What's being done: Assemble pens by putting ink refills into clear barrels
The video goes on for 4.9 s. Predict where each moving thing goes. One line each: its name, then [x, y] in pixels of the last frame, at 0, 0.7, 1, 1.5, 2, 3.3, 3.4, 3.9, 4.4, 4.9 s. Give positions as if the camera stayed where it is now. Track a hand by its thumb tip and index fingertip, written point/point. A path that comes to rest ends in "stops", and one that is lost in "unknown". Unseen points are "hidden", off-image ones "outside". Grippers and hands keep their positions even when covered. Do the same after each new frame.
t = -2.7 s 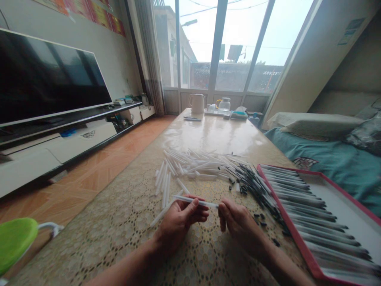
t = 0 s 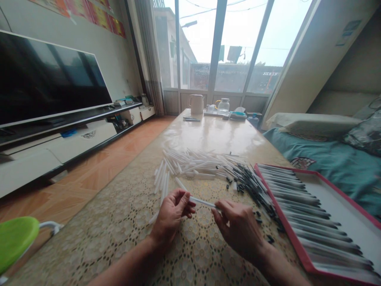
clear pen barrel: [204, 203] [205, 209] [209, 202] [293, 171] hidden hidden hidden hidden hidden hidden
clear pen barrel: hidden hidden hidden hidden hidden [209, 181] [199, 192] [193, 196] [181, 191] [184, 193]
black ink refill: hidden hidden hidden hidden hidden hidden hidden hidden [220, 194] [212, 198]
left hand: [192, 193]/[190, 198] [200, 202]/[197, 207] [198, 197]/[196, 192] [197, 196]/[197, 192] [198, 197]/[198, 194] [201, 201]/[202, 195] [200, 200]/[201, 193] [192, 193]/[193, 197] [181, 190]/[181, 191] [186, 192]/[186, 192]
right hand: [215, 210]/[218, 216] [212, 214]/[215, 226] [219, 206]/[220, 215] [296, 185]/[292, 184] [300, 199]/[296, 195] [227, 188]/[223, 188] [218, 196]/[215, 198] [254, 193]/[254, 195] [229, 200]/[230, 205] [222, 202]/[222, 205]

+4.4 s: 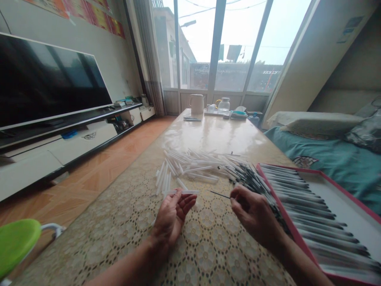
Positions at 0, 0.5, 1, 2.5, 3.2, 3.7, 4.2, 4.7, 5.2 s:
clear pen barrel: [183, 192] [186, 194] [190, 194] [194, 198] [195, 199] [195, 199] [194, 199] [196, 200] [202, 195]
black ink refill: [223, 195] [216, 199] hidden hidden hidden hidden hidden hidden hidden
left hand: [184, 191]/[184, 192] [189, 193]/[188, 193] [190, 193]/[192, 193] [196, 195]/[197, 196] [199, 197]/[201, 199] [199, 197]/[201, 199] [199, 197]/[200, 199] [199, 198]/[202, 200] [203, 200]/[200, 195]
right hand: [233, 201]/[234, 206] [226, 204]/[225, 206] [239, 188]/[233, 186] [217, 204]/[218, 205] [219, 203]/[220, 218] [218, 202]/[219, 218] [216, 204]/[218, 213] [217, 203]/[219, 217] [218, 204]/[216, 210]

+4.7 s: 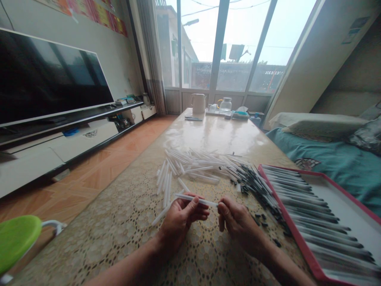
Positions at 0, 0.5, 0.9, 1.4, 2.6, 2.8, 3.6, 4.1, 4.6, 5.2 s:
clear pen barrel: [197, 200] [203, 195] [221, 182] [220, 182] [228, 181] [220, 185] [221, 190] [219, 194] [221, 196] [211, 200]
clear pen barrel: hidden hidden hidden hidden [205, 174] [207, 178] [226, 188] [241, 196] stops
left hand: [201, 198]/[203, 201] [204, 201]/[201, 195] [203, 207]/[207, 207] [195, 181]/[197, 179] [206, 178]/[203, 167] [208, 186]/[206, 180] [208, 193]/[205, 192] [198, 187]/[195, 188] [196, 185]/[192, 189] [203, 192]/[200, 196]
right hand: [219, 204]/[220, 218] [219, 205]/[217, 211] [228, 195]/[226, 199] [226, 196]/[225, 200] [233, 194]/[230, 194] [233, 199]/[229, 197] [234, 202]/[231, 201] [234, 206]/[231, 207] [237, 206]/[235, 208] [221, 206]/[223, 208]

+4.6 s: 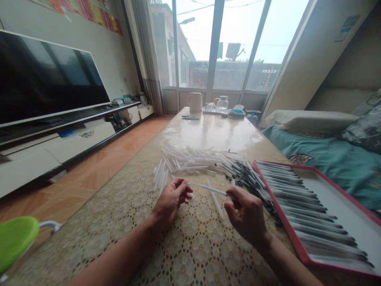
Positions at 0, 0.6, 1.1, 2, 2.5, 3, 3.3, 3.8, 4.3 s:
clear pen barrel: [215, 191] [206, 195] [207, 198] hidden hidden hidden hidden hidden hidden
pile of clear pen barrels: [188, 160] [188, 160] [188, 160] [188, 160] [188, 160] [188, 160] [182, 158] [180, 163] [183, 178]
left hand: [191, 181]/[188, 184] [198, 187]/[195, 192] [203, 193]/[199, 196] [193, 184]/[191, 181] [192, 183]/[191, 182] [222, 200]/[222, 186] [175, 146]/[175, 145] [182, 152]/[182, 152] [183, 162]/[184, 160]
right hand: [230, 200]/[229, 202] [216, 200]/[218, 202] [216, 202]/[219, 212] unknown

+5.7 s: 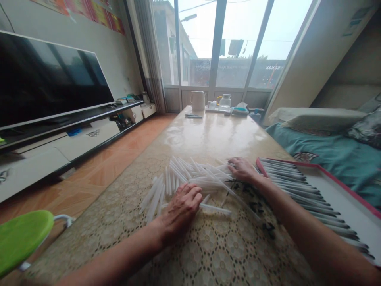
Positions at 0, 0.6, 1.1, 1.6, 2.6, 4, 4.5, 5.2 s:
clear pen barrel: [213, 209] [205, 211] [203, 201] [202, 197] [191, 194] [201, 197] [201, 196] [204, 200]
left hand: [198, 201]/[205, 203] [197, 228]/[201, 231] [214, 203]/[214, 204] [208, 196]/[210, 198] [195, 193]/[195, 195] [205, 197]/[203, 195] [206, 197]/[204, 195] [210, 200]/[209, 200]
right hand: [230, 166]/[228, 163] [223, 219]/[222, 217] [222, 212]/[220, 214] [258, 191]/[257, 189] [233, 206]/[231, 210] [234, 198]/[230, 195] [225, 204]/[225, 202] [229, 199]/[227, 215]

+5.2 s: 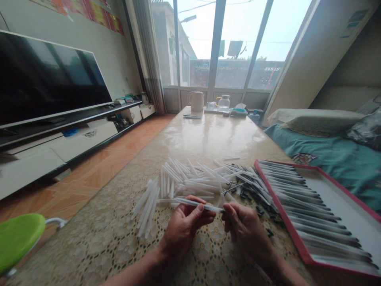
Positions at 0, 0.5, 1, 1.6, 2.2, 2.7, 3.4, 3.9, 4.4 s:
clear pen barrel: [199, 205] [198, 204] [199, 204] [199, 205] [201, 209] [207, 211] [215, 206] [220, 205] [213, 210]
left hand: [206, 205]/[205, 205] [205, 204]/[203, 203] [204, 204]/[202, 202] [205, 204]/[204, 205] [213, 212]/[211, 212] [185, 208]/[194, 209] [186, 187]/[192, 188] [199, 203]/[199, 203] [201, 207]/[200, 209]
right hand: [225, 205]/[224, 221] [224, 207]/[224, 223] [222, 211]/[222, 217] [222, 209]/[225, 227] [216, 218]/[215, 217] [223, 222]/[227, 229] [226, 211]/[228, 217] [238, 214]/[238, 219] [227, 218]/[228, 221]

